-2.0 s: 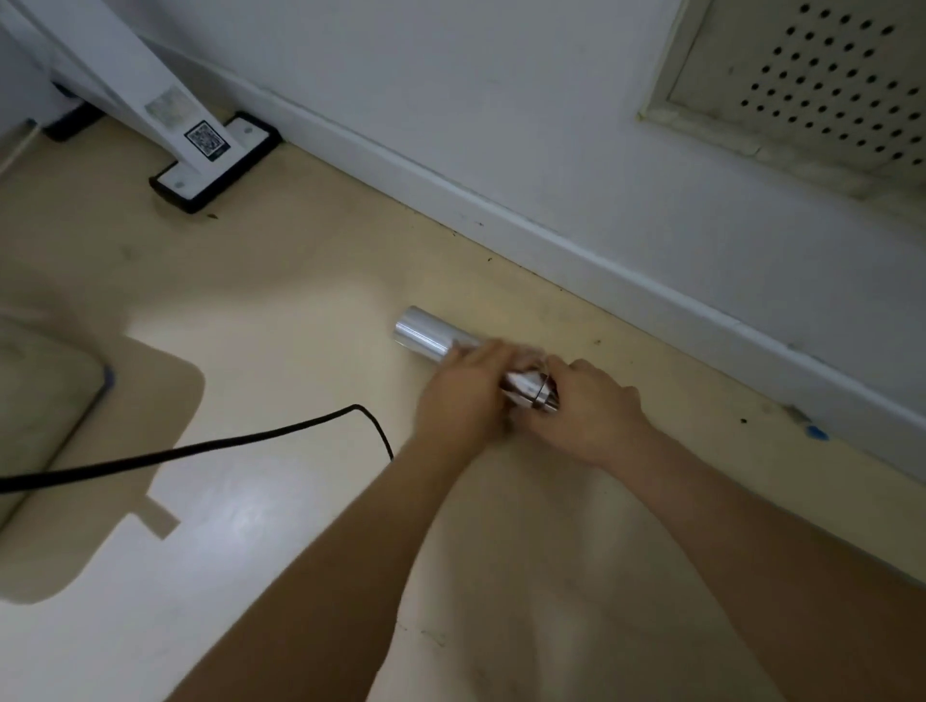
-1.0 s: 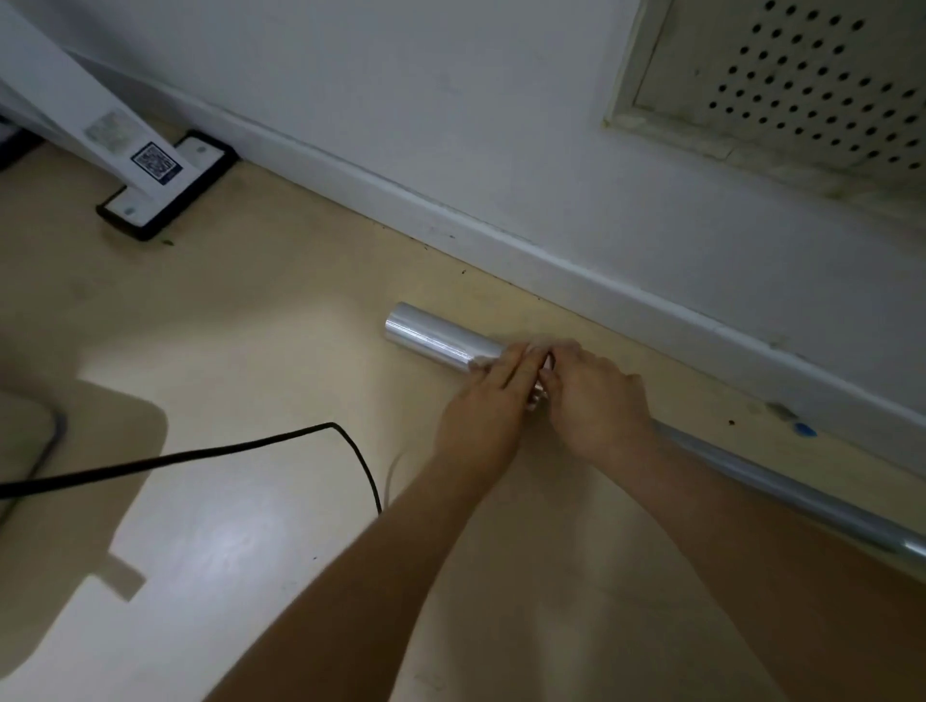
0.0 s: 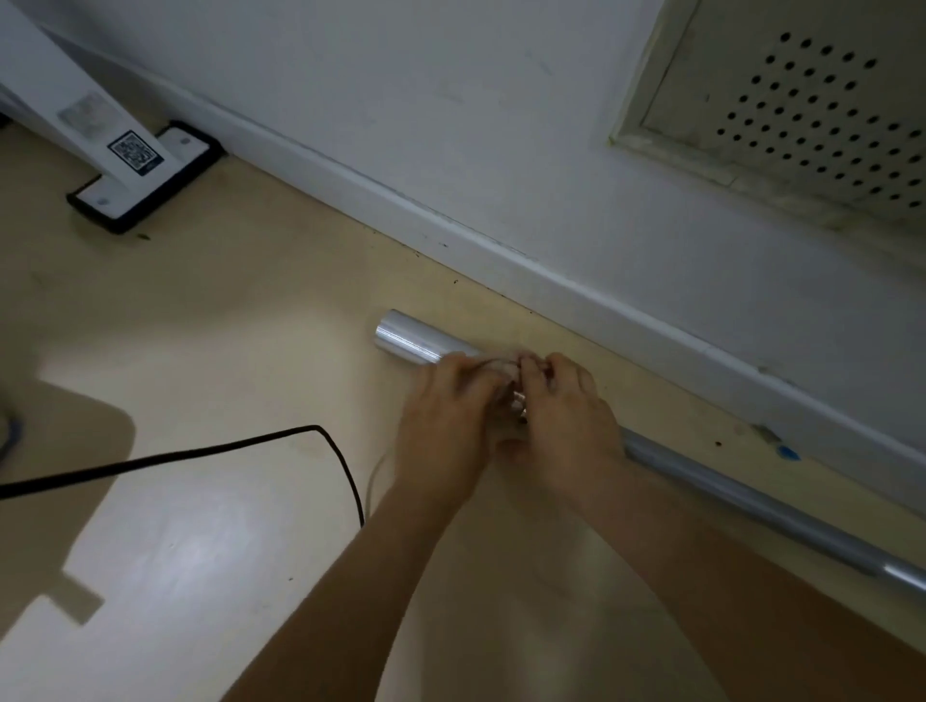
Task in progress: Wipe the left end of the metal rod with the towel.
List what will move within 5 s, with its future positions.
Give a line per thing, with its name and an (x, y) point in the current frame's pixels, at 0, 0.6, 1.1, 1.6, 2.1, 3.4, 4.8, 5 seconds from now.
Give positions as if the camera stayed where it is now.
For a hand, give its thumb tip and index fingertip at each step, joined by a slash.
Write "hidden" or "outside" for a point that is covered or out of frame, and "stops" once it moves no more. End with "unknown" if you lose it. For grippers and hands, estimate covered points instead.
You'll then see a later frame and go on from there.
small pink towel: (501, 379) (480, 363) (509, 386) (469, 354) (423, 352) (434, 361) (504, 392) (361, 336)
silver metal barbell rod: (644, 452) (566, 445) (672, 504) (659, 459) (654, 458) (684, 453) (730, 495) (711, 494)
left hand: (486, 405)/(499, 370) (433, 399)/(453, 378) (522, 462)/(536, 401) (471, 423)/(479, 344) (408, 372)/(413, 319) (424, 362)/(448, 322) (473, 403)/(499, 356) (360, 359)/(362, 343)
right hand: (502, 431)/(520, 354) (563, 457)/(586, 473) (545, 439)/(530, 379) (560, 402)/(541, 366) (553, 407)/(546, 353) (550, 387)/(545, 379) (641, 493)/(613, 451) (631, 502)/(610, 464)

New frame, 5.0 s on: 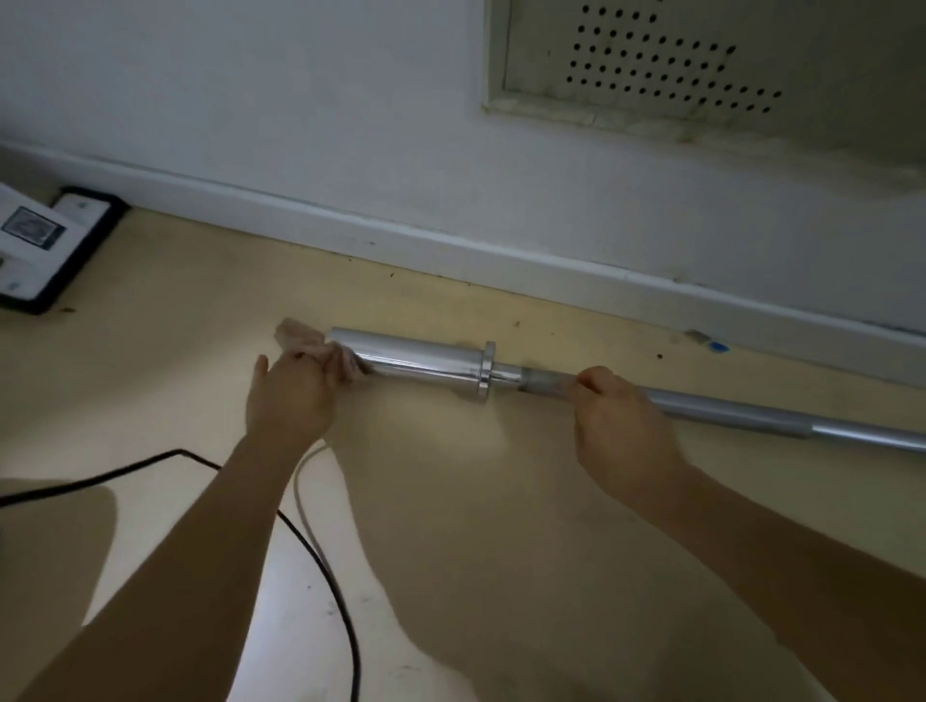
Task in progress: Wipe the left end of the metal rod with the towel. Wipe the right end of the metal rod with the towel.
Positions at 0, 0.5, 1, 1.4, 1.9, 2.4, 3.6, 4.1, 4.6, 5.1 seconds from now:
small pink towel: (315, 349) (445, 353) (508, 334) outside outside outside outside outside outside outside
silver metal barbell rod: (666, 402) (669, 404) (892, 449) (892, 449) (892, 449) (892, 449) outside outside outside outside
left hand: (319, 369)/(319, 355) (463, 379)/(463, 353) (511, 329)/(539, 336) outside outside outside outside outside outside outside
right hand: (594, 426)/(569, 400) (560, 405)/(554, 356) (595, 398)/(586, 362) outside outside outside outside outside outside outside

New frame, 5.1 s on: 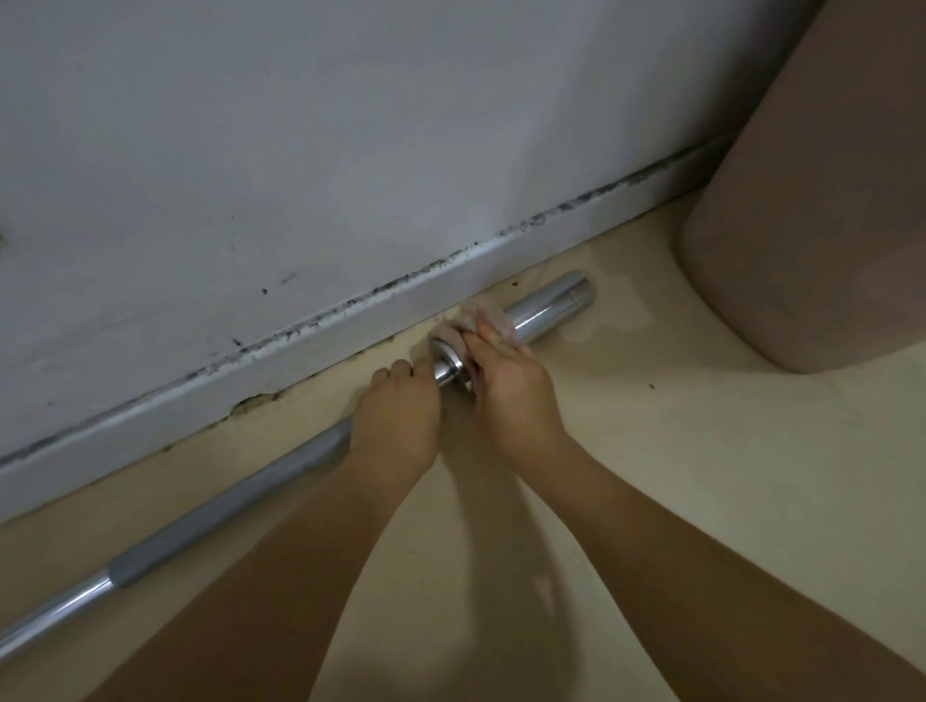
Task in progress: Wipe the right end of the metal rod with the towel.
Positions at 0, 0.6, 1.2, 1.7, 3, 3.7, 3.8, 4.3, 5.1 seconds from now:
small pink towel: (475, 330) (545, 529) (605, 488) (597, 454) (561, 401) (590, 344) (543, 364) (528, 367) (604, 379)
silver metal barbell rod: (311, 454) (351, 643) (360, 615) (359, 584) (362, 488) (339, 465) (335, 468) (291, 476) (366, 529)
left hand: (424, 409)/(419, 370) (480, 656)/(502, 612) (564, 581)/(534, 495) (532, 543)/(522, 479) (513, 462)/(497, 397) (477, 414)/(470, 369) (474, 411)/(469, 369) (411, 445)/(416, 414) (526, 486)/(507, 427)
right hand: (474, 362)/(456, 332) (595, 597)/(549, 526) (636, 543)/(618, 485) (617, 510)/(601, 449) (544, 455)/(534, 393) (586, 375)/(577, 345) (542, 395)/(526, 372) (523, 398)/(511, 361) (608, 402)/(600, 363)

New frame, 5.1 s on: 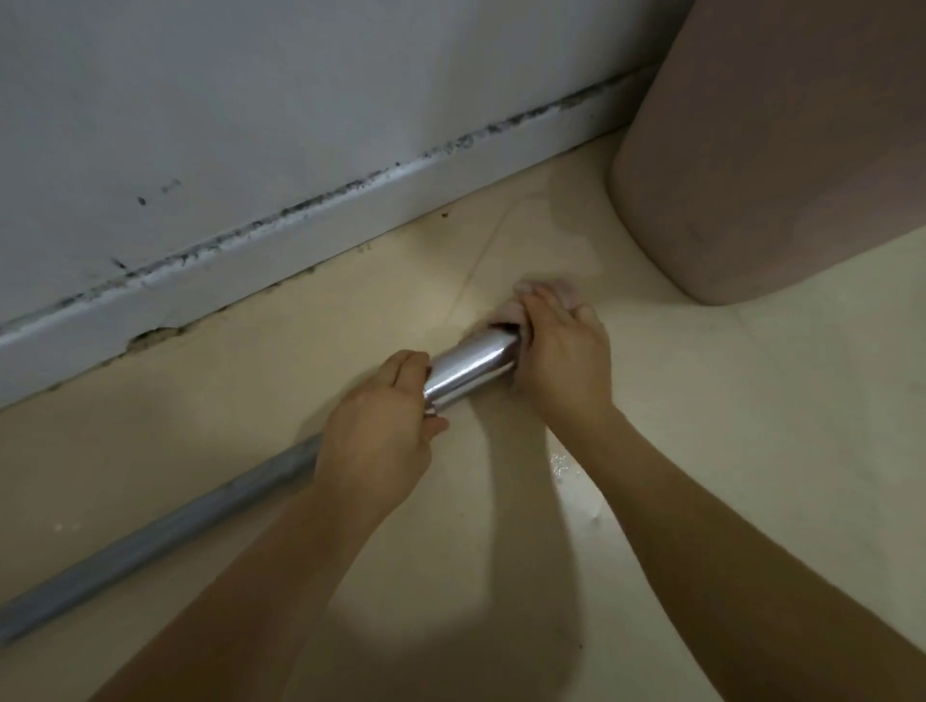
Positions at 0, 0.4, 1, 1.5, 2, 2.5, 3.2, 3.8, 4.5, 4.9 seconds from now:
small pink towel: (527, 308) (536, 313) (497, 294) (470, 313) (399, 311) (467, 315) (336, 352) (355, 356) (390, 381) (379, 367)
silver metal barbell rod: (289, 465) (290, 461) (271, 432) (252, 402) (225, 413) (188, 450) (146, 500) (138, 503) (208, 451) (240, 429)
left hand: (444, 412)/(427, 355) (430, 391)/(424, 370) (412, 366)/(401, 335) (401, 360)/(384, 300) (370, 358)/(370, 302) (315, 430)/(334, 345) (273, 496)/(279, 400) (281, 468)/(274, 384) (389, 373)/(395, 339) (376, 344)/(372, 313)
right hand: (530, 331)/(524, 293) (541, 339)/(567, 302) (504, 313)/(503, 289) (473, 319)/(495, 247) (382, 355)/(367, 327) (461, 315)/(464, 313) (368, 391)/(359, 387) (381, 398)/(372, 370) (397, 398)/(372, 365) (419, 382)/(406, 333)

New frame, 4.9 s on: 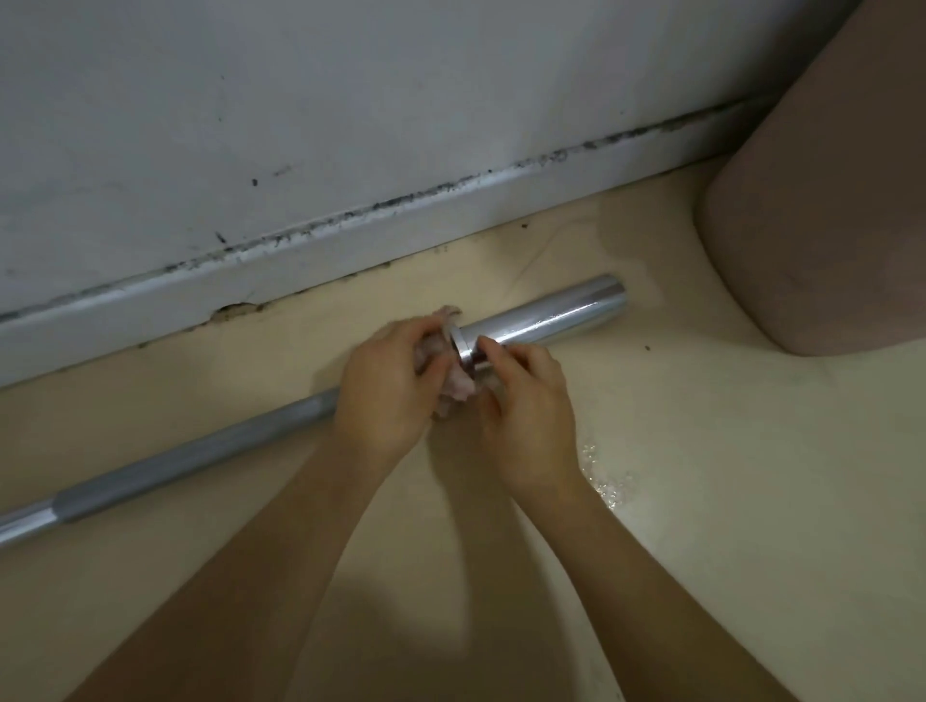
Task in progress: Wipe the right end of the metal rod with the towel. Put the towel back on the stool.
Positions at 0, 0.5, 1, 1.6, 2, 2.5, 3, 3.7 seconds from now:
small pink towel: (449, 371) (452, 354) (459, 347) (296, 328) hidden hidden hidden hidden
silver metal barbell rod: (307, 411) (284, 413) (258, 418) outside stops
left hand: (450, 348)/(450, 316) (444, 369)/(438, 333) (447, 342)/(429, 343) (350, 382)/(324, 353) unknown
right hand: (486, 392)/(479, 340) (496, 371)/(479, 327) (486, 368)/(470, 321) (357, 260)/(362, 260) unknown

